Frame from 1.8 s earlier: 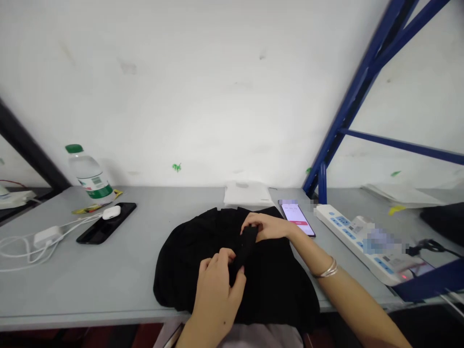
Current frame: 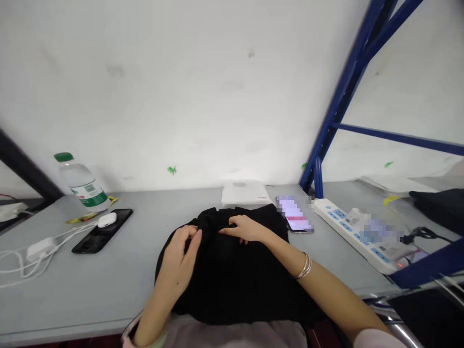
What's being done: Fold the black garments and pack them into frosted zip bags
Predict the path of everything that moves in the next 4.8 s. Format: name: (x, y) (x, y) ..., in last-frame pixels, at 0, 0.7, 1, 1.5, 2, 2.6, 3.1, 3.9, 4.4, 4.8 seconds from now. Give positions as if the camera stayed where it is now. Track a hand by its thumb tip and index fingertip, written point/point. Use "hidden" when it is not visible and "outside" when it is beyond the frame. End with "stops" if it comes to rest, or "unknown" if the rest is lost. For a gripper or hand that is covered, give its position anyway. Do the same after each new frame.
black garment: (218, 242) (228, 241) (230, 242) (231, 240) (244, 210) (280, 182) (284, 186) (283, 188) (271, 194) (247, 216)
frosted zip bag: (244, 193) (244, 193) (244, 193) (244, 193) (244, 193) (243, 192) (242, 194) (194, 253) (209, 257) (209, 232)
left hand: (199, 232)/(200, 243) (226, 247)/(231, 242) (232, 254)/(235, 247) (229, 266)/(245, 250) (218, 211)/(220, 203) (228, 204)/(228, 205) (219, 198)/(218, 199) (199, 203)/(194, 206) (231, 237)/(209, 240) (223, 215)/(219, 224)
right hand: (219, 233)/(231, 231) (224, 232)/(232, 229) (226, 230)/(231, 227) (225, 232)/(230, 225) (252, 201)/(249, 201) (289, 180)/(288, 178) (291, 179)/(284, 174) (282, 179)/(278, 173) (269, 182)/(260, 182) (245, 199)/(234, 209)

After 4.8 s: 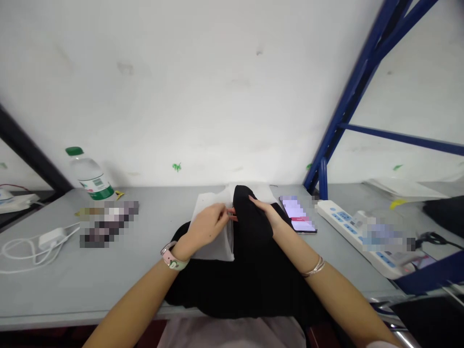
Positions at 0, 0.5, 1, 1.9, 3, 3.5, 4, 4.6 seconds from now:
black garment: (250, 215) (245, 220) (244, 225) hidden hidden hidden (242, 212) (233, 212)
frosted zip bag: (213, 227) (206, 221) (211, 225) (217, 220) (239, 193) (245, 206) (242, 215) (236, 214)
left hand: (227, 212)/(222, 221) (225, 206)/(218, 216) (226, 205)/(222, 217) (234, 215)/(229, 225) (233, 206)/(231, 225) (258, 236)/(259, 246) (226, 202)/(232, 204) (230, 204)/(233, 202)
right hand: (248, 197)/(238, 206) (240, 212)/(236, 207) (239, 215)/(232, 208) unknown

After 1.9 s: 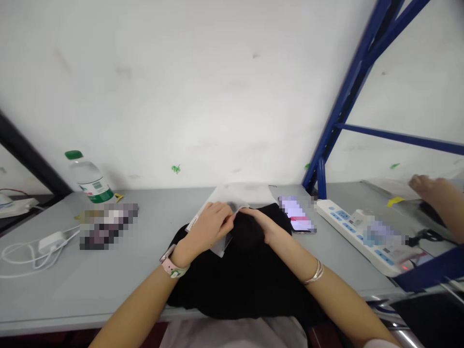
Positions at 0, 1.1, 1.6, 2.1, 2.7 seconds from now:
frosted zip bag: (216, 220) (238, 193) (244, 206) (241, 215) (235, 214)
left hand: (234, 215)/(229, 225) (233, 207)/(230, 225) (257, 236)/(259, 246) (225, 203)/(232, 205) (230, 205)/(232, 203)

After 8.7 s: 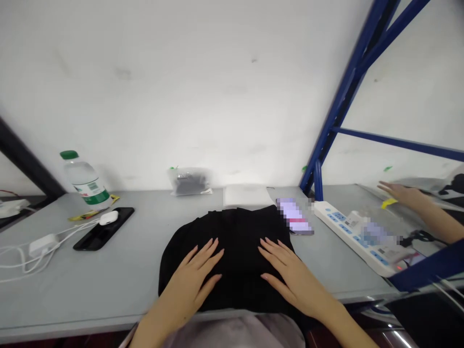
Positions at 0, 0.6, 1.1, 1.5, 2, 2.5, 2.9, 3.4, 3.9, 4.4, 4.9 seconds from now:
left hand: (214, 272)/(225, 251) (202, 228)/(200, 220) (207, 218)/(206, 217) (205, 223)/(203, 222) (195, 245)/(199, 246) (191, 238)/(199, 242) (220, 256)/(229, 248) (254, 286)/(255, 254) (256, 275)/(250, 259) (242, 263)/(241, 256) (244, 259)/(242, 264)
right hand: (266, 273)/(257, 250) (276, 223)/(275, 213) (272, 222)/(274, 223) (277, 238)/(278, 236) (283, 253)/(280, 254) (240, 279)/(234, 239) (266, 243)/(261, 230) (278, 246)/(284, 239) (251, 231)/(252, 229) (246, 237)/(241, 229) (244, 230)/(251, 235)

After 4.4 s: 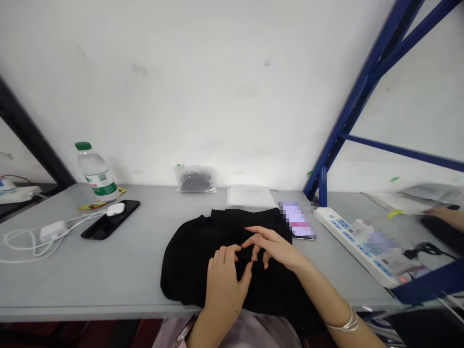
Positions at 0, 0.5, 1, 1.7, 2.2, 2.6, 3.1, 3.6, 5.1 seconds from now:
black garment with white lettering: (236, 246) (237, 246) (238, 247) (238, 249) (234, 245) (227, 243) (219, 245) (216, 246) (235, 239)
left hand: (245, 262)/(244, 255) (247, 257)/(244, 262) (236, 259)/(239, 268) (246, 270)/(242, 251) (239, 258)/(240, 253) (217, 251)/(218, 243) (207, 256)/(211, 254) (197, 238)/(186, 251) (239, 252)/(244, 254)
right hand: (250, 236)/(245, 229) (248, 230)/(254, 235) (243, 234)/(252, 235) (242, 233)/(236, 234) (245, 246)/(235, 237) (246, 243)/(241, 235) (228, 232)/(242, 235) (222, 239)/(237, 237) (231, 234)/(236, 238)

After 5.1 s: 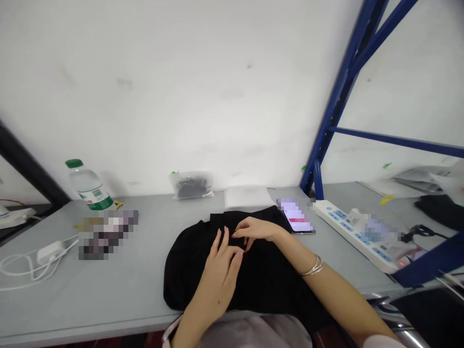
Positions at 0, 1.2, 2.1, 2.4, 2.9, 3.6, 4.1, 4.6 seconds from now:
black garment with white lettering: (234, 242) (268, 189) (280, 185) (272, 187) (263, 200) (249, 228) (238, 217) (239, 219)
frosted zip bag: (247, 198) (244, 197) (229, 234) (234, 233) (226, 230) (217, 221) (225, 225) (234, 222)
left hand: (239, 254)/(244, 256) (244, 205)/(242, 200) (208, 209)/(213, 210) (247, 226)/(234, 233) (240, 229)/(238, 238) (236, 222)/(236, 230) (248, 231)/(244, 238) (230, 210)/(234, 214)
right hand: (230, 238)/(236, 240) (272, 185)/(271, 187) (284, 182)/(282, 182) (277, 184)/(274, 183) (262, 193)/(258, 195) (242, 213)/(242, 216) (237, 217)/(237, 215) (240, 212)/(242, 212)

